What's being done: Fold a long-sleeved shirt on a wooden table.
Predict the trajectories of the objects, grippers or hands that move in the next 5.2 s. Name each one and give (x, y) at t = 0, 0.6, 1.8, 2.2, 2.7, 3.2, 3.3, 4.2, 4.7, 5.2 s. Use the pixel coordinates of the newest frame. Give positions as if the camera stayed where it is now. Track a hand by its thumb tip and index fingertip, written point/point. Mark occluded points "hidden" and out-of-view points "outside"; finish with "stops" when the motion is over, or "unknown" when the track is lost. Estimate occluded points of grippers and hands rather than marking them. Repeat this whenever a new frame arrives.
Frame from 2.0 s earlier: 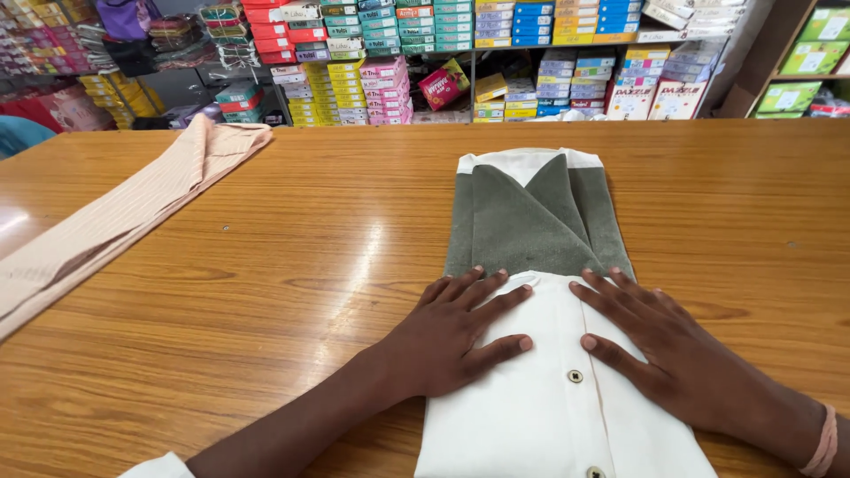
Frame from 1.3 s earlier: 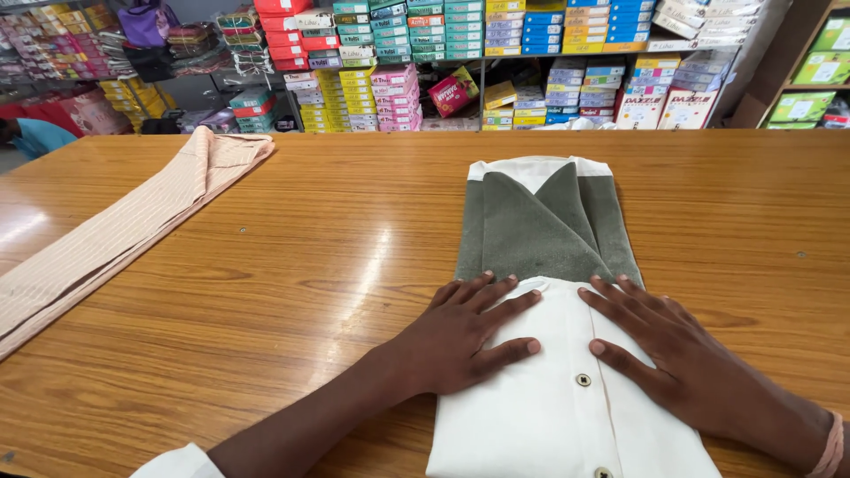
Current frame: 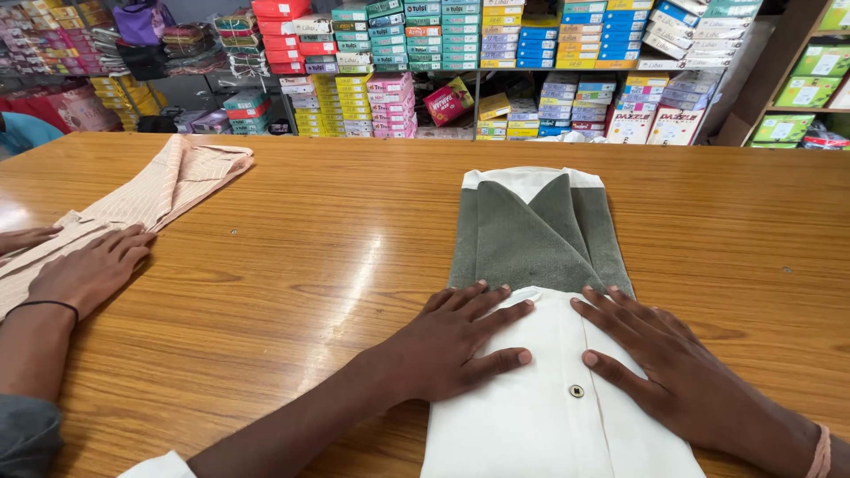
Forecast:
green and white long-sleeved shirt: (549, 316) (549, 316) (549, 316) (549, 316) (549, 316) (549, 316) (549, 316) (549, 316) (548, 317) (523, 310)
left hand: (523, 361)/(528, 303) (524, 358)/(529, 301) (525, 358)/(530, 302) (525, 359)/(530, 301) (525, 358)/(530, 302) (527, 362)/(532, 301) (529, 362)/(531, 301) (574, 473)/(592, 363) (515, 336)/(518, 293) (476, 300)/(486, 276)
right hand: (595, 365)/(576, 297) (598, 364)/(577, 295) (597, 365)/(576, 296) (597, 364)/(578, 295) (599, 364)/(577, 297) (598, 365)/(578, 297) (600, 363)/(579, 296) (600, 365)/(579, 297) (648, 399)/(596, 305) (617, 467)/(564, 378)

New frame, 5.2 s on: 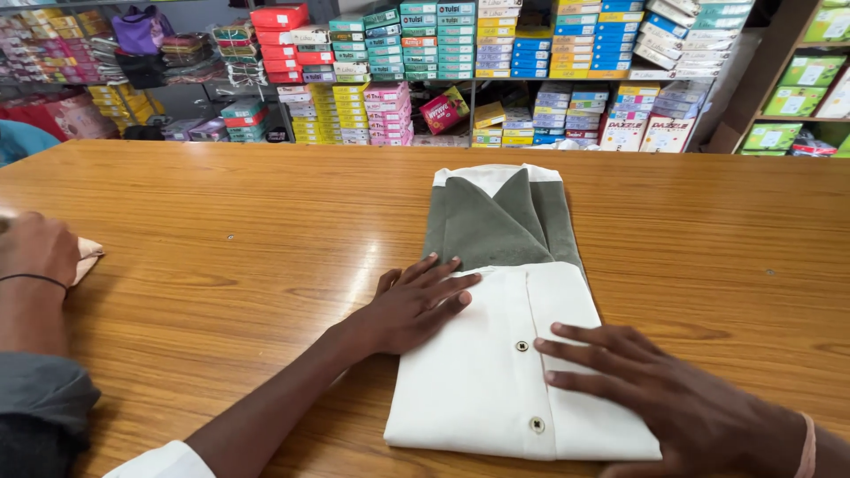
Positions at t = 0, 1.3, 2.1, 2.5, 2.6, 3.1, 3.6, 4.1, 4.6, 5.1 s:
green and white long-sleeved shirt: (511, 312) (548, 333) (580, 323) (573, 318) (567, 317) (560, 312) (541, 366) (561, 383) (564, 384) (596, 392)
left hand: (467, 302)/(477, 279) (487, 346)/(516, 316) (487, 285)/(471, 264) (491, 307)/(457, 240) (490, 311)/(455, 236) (487, 300)/(451, 242) (475, 286)/(445, 267) (461, 272)/(431, 306) (471, 294)/(452, 262) (492, 335)/(458, 318)
right hand: (604, 466)/(552, 378) (625, 385)/(590, 339) (639, 300)/(653, 290) (631, 304)/(650, 264) (632, 306)/(638, 257) (622, 296)/(618, 283) (621, 296)/(634, 296) (621, 289)/(634, 281) (624, 296)/(642, 272) (604, 314)/(627, 273)

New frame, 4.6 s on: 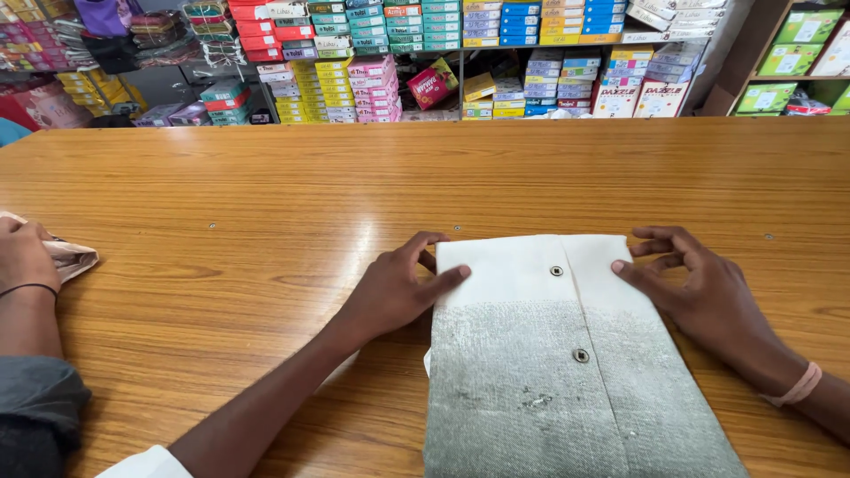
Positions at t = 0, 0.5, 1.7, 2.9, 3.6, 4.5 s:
green and white long-sleeved shirt: (560, 361) (593, 368) (600, 364) (582, 361) (596, 362) (603, 362)
left hand: (464, 274)/(444, 242) (486, 315)/(452, 298) (473, 356)/(490, 238) (446, 242)/(442, 235) (473, 321)/(464, 244) (493, 315)/(432, 319)
right hand: (620, 270)/(639, 245) (601, 289)/(623, 247) (615, 285)/(643, 241) (604, 283)/(647, 245) (626, 285)/(644, 237) (622, 278)/(650, 241)

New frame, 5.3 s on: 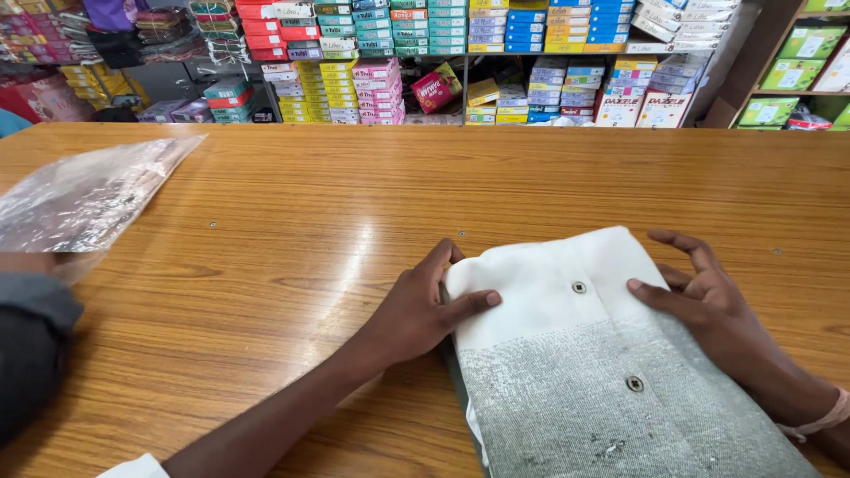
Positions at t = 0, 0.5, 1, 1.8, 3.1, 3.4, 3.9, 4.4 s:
green and white long-sleeved shirt: (608, 364) (611, 358) (691, 254) (622, 319) (561, 361) stops
left hand: (502, 302)/(462, 282) (509, 313)/(481, 260) (493, 278)/(462, 239) (515, 373)/(517, 269) (537, 388)/(536, 347) (539, 384)/(533, 341) (535, 385)/(551, 353) (532, 386)/(560, 361)
right hand: (638, 286)/(658, 239) (633, 280)/(642, 257) (679, 266)/(687, 215) (655, 418)/(630, 389) (585, 404)/(592, 370) (577, 397)/(566, 322) (579, 399)/(565, 310) (577, 397)/(564, 304)

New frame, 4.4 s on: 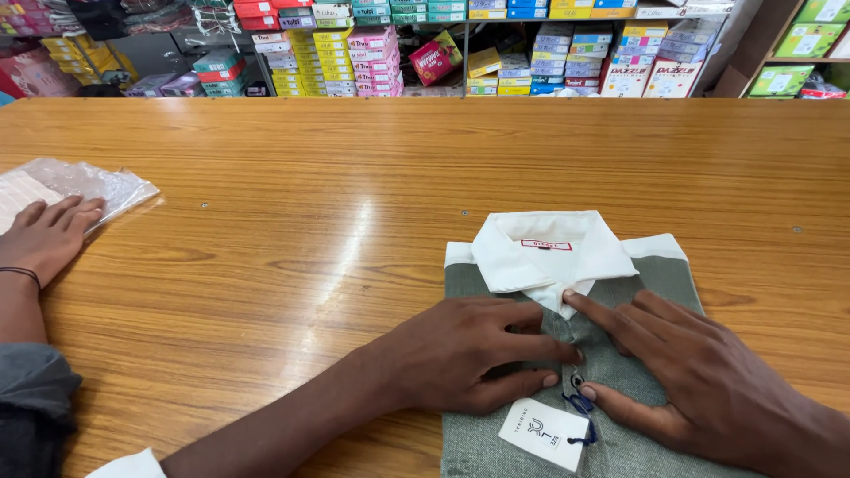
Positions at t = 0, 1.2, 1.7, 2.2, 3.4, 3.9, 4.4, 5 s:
green and white long-sleeved shirt: (576, 356) (574, 356) (575, 357) (576, 357) (575, 355) (577, 354) (589, 340) (588, 348)
left hand: (549, 386)/(579, 359) (548, 393)/(564, 373) (549, 392)/(566, 371) (552, 396)/(564, 375) (550, 396)/(558, 371) (551, 379)/(560, 347) (520, 314)/(513, 252) (517, 318)/(499, 285)
right hand: (593, 392)/(579, 292) (598, 398)/(580, 335) (601, 398)/(571, 322) (597, 386)/(576, 317) (597, 385)/(570, 325) (598, 376)/(583, 297) (610, 321)/(620, 234) (610, 328)/(618, 243)

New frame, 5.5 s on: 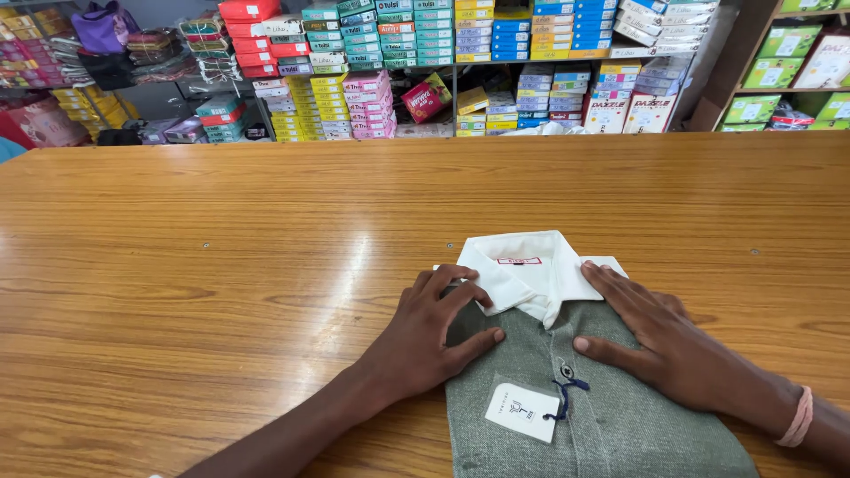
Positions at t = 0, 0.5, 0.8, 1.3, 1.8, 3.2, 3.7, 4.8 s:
green and white long-sleeved shirt: (568, 364) (569, 362) (572, 362) (574, 361) (586, 371) (568, 351) (535, 353) (544, 360)
left hand: (499, 340)/(484, 310) (501, 340)/(485, 310) (501, 339)/(486, 308) (500, 332)/(487, 301) (503, 341)/(490, 308) (514, 387)/(505, 295) (470, 328)/(443, 268) (471, 364)/(475, 293)
right hand: (587, 347)/(592, 266) (589, 345)/(592, 267) (590, 343)/(595, 266) (591, 339)/(595, 261) (590, 342)/(606, 270) (598, 341)/(602, 266) (563, 396)/(556, 335) (572, 388)/(571, 305)

